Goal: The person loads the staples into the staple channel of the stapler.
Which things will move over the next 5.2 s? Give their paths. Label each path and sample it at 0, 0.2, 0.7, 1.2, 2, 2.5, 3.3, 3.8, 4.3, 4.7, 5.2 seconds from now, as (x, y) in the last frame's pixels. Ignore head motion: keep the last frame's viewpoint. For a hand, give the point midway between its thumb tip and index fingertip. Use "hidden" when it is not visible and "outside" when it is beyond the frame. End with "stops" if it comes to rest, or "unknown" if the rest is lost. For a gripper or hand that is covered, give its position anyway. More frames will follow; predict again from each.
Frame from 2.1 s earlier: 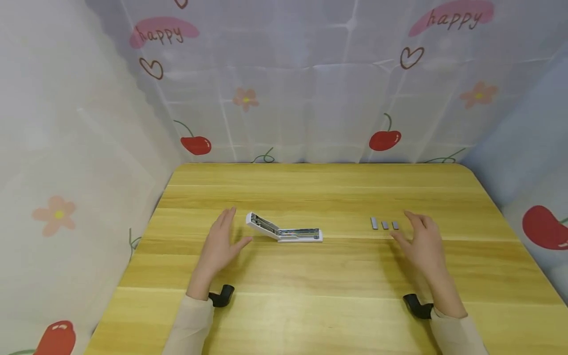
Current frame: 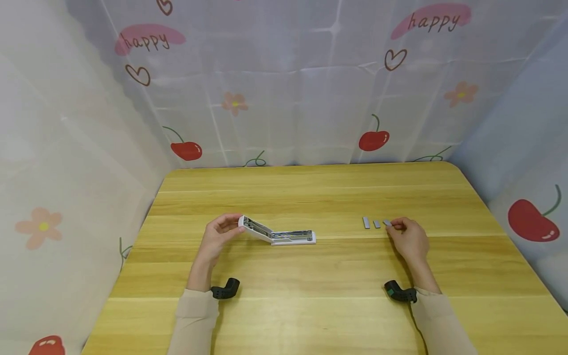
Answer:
short staple strip: (388, 224) (389, 223) (391, 221) (393, 215) (347, 215) (317, 219) (294, 228) (288, 231) (286, 233) stops
right hand: (393, 225) (394, 223) (396, 221) (398, 216) (352, 217) (321, 221) (297, 228) (293, 231) (290, 233) stops

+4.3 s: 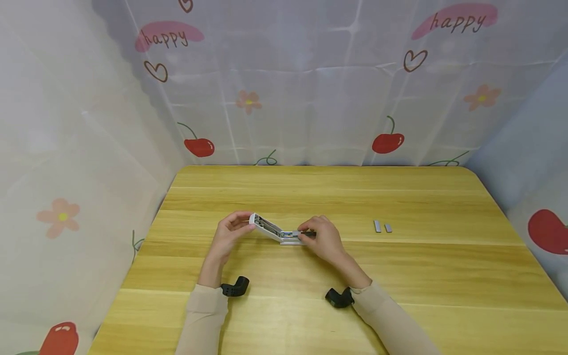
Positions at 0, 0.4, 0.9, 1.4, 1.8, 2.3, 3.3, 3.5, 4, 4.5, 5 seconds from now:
right hand: (301, 233) (300, 233) (300, 235) (299, 235) (299, 235) (327, 222) (395, 222) (393, 226) stops

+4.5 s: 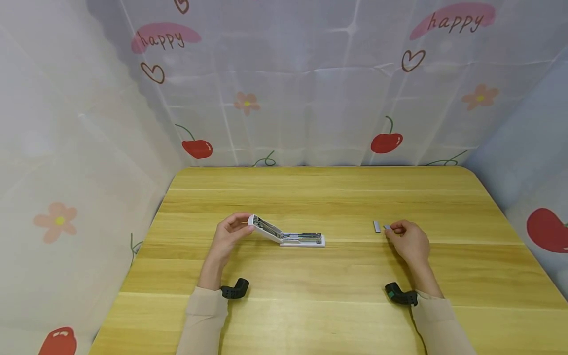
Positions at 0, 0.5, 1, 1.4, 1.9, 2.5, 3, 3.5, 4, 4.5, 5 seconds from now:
short staple strip: (387, 228) (388, 227) (390, 225) (393, 223) (391, 220) (363, 219) (333, 221) (310, 228) (304, 233) stops
right hand: (393, 230) (393, 229) (396, 226) (398, 225) (396, 221) (368, 220) (338, 222) (312, 229) (308, 234) stops

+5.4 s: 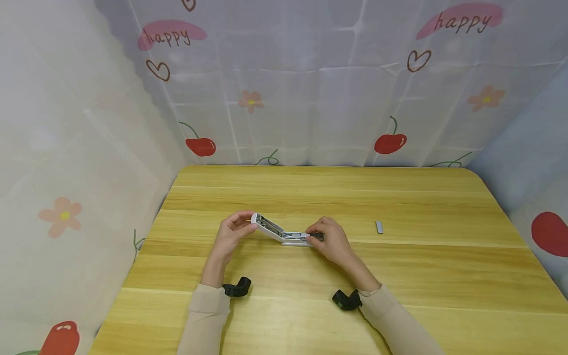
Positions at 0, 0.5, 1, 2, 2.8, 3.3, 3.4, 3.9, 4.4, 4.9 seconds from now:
right hand: (308, 236) (307, 236) (308, 235) (378, 220) (382, 228) (382, 229) (383, 229) (385, 229) (385, 227) (383, 223)

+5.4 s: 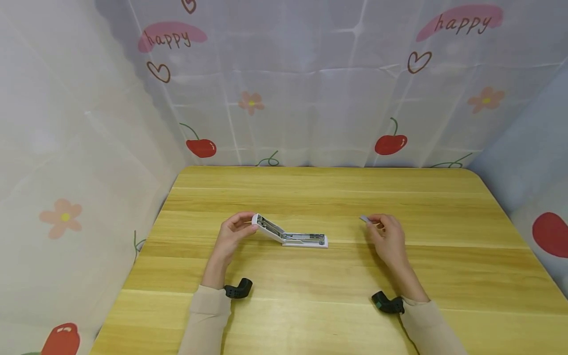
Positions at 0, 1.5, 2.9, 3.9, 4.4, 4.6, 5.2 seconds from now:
longer staple strip: (365, 219) (317, 232) (314, 237) stops
right hand: (371, 222) (324, 234) (318, 238) (323, 236) (325, 241) stops

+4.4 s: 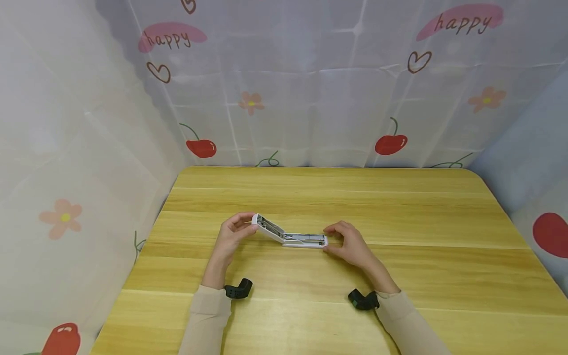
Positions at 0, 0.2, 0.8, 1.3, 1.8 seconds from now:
white stapler: (288, 237) (288, 237) (289, 237) (293, 236) (302, 235)
left hand: (259, 222) (259, 222) (259, 222) (274, 218) (297, 218)

